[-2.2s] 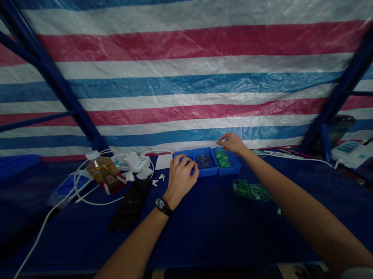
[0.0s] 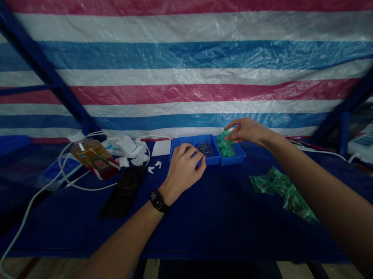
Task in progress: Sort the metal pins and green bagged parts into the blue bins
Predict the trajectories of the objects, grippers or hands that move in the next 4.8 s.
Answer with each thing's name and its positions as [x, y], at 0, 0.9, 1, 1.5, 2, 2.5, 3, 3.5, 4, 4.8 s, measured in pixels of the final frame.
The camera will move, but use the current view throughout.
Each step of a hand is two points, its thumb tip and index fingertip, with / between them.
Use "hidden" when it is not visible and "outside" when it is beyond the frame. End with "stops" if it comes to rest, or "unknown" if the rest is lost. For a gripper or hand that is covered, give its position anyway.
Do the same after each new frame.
small bag of green parts: [259, 184] [255, 181] [256, 176] [230, 131] [228, 143] hidden hidden hidden hidden hidden
small bag of green parts: hidden hidden hidden hidden hidden [278, 179] [273, 173] [226, 141] [227, 145] hidden
left hand: [204, 158]/[204, 160] [204, 158]/[203, 161] [202, 157]/[202, 160] [199, 155]/[199, 159] [199, 156]/[198, 159] [199, 156]/[197, 159] [196, 154]/[194, 157] [191, 152]/[190, 156] [191, 152]/[190, 157] [205, 162]/[203, 168]
right hand: [224, 140]/[222, 133] [257, 185]/[251, 180] [258, 178]/[251, 176] [233, 133]/[232, 132] [234, 142]/[228, 141] [279, 186]/[272, 174] [267, 167]/[264, 159] [227, 141]/[229, 136] [235, 148]/[231, 142] [268, 164]/[264, 156]

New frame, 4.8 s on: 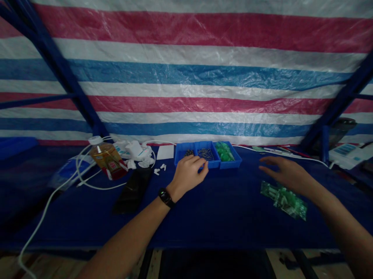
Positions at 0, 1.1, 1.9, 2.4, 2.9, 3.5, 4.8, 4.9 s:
small bag of green parts: [269, 190] [255, 180] [254, 183] [253, 184] [262, 166] [233, 143] hidden hidden
right hand: [260, 167]/[257, 161] [262, 186]/[253, 178] [260, 188]/[254, 182] [260, 190]/[253, 183] [262, 172]/[260, 158] [234, 145]/[233, 139] [266, 183]/[267, 178] [261, 178]/[262, 175]

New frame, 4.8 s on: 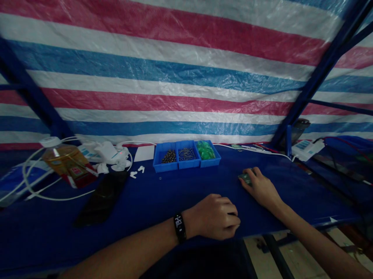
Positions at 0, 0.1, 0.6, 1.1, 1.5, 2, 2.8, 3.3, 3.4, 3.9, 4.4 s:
small bag of green parts: [247, 178] [241, 175] [198, 173] [205, 170] [213, 178] [212, 177] [201, 175] [201, 173] [201, 172] [207, 161] [209, 151]
small bag of green parts: hidden hidden hidden [212, 158] [209, 139] [203, 151] hidden hidden hidden hidden hidden
small bag of green parts: hidden hidden hidden hidden hidden hidden [203, 138] [204, 145] [202, 148] hidden hidden
right hand: [241, 179]/[242, 174] [236, 175]/[237, 172] [198, 160]/[194, 156] [208, 157]/[207, 151] [207, 139]/[207, 135] [206, 152]/[202, 154] [200, 139]/[201, 133] [202, 138]/[201, 138] [202, 145]/[200, 144] [210, 154]/[210, 152] [210, 150]/[210, 149]

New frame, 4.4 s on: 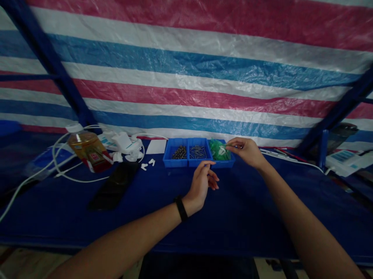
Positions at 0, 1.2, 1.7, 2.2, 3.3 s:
left hand: [210, 165]/[215, 164] [211, 165]/[212, 160] [208, 164]/[207, 164] [203, 165]/[205, 165] [191, 167]/[194, 147]
right hand: [224, 150]/[225, 149] [206, 149]/[210, 143] [212, 146]/[214, 141] [209, 146]/[209, 143] [205, 142]/[210, 137]

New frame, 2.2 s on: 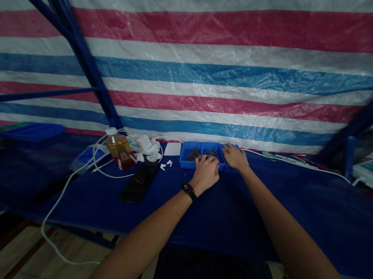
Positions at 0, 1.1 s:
left hand: [218, 167]/[219, 167] [206, 169]/[210, 150]

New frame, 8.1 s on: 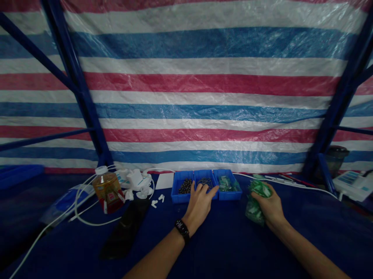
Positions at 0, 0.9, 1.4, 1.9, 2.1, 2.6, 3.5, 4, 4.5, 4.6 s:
large bunch of green bags: [256, 201] [248, 210] [248, 212] [248, 218] stops
small bunch of green bags: [228, 184] [228, 184] [228, 184] [225, 183] [224, 183] [238, 171] hidden hidden [255, 192] [255, 192]
left hand: [210, 194]/[219, 186] [212, 193]/[219, 186] [214, 193]/[218, 187] [217, 197]/[220, 189] [217, 198]/[220, 188] [217, 197]/[221, 189] [241, 228]/[244, 214] [241, 227]/[244, 215] [215, 196]/[216, 200] [207, 189]/[209, 191]
right hand: [251, 188]/[258, 180] [243, 209]/[242, 184] [247, 201]/[246, 190] unknown

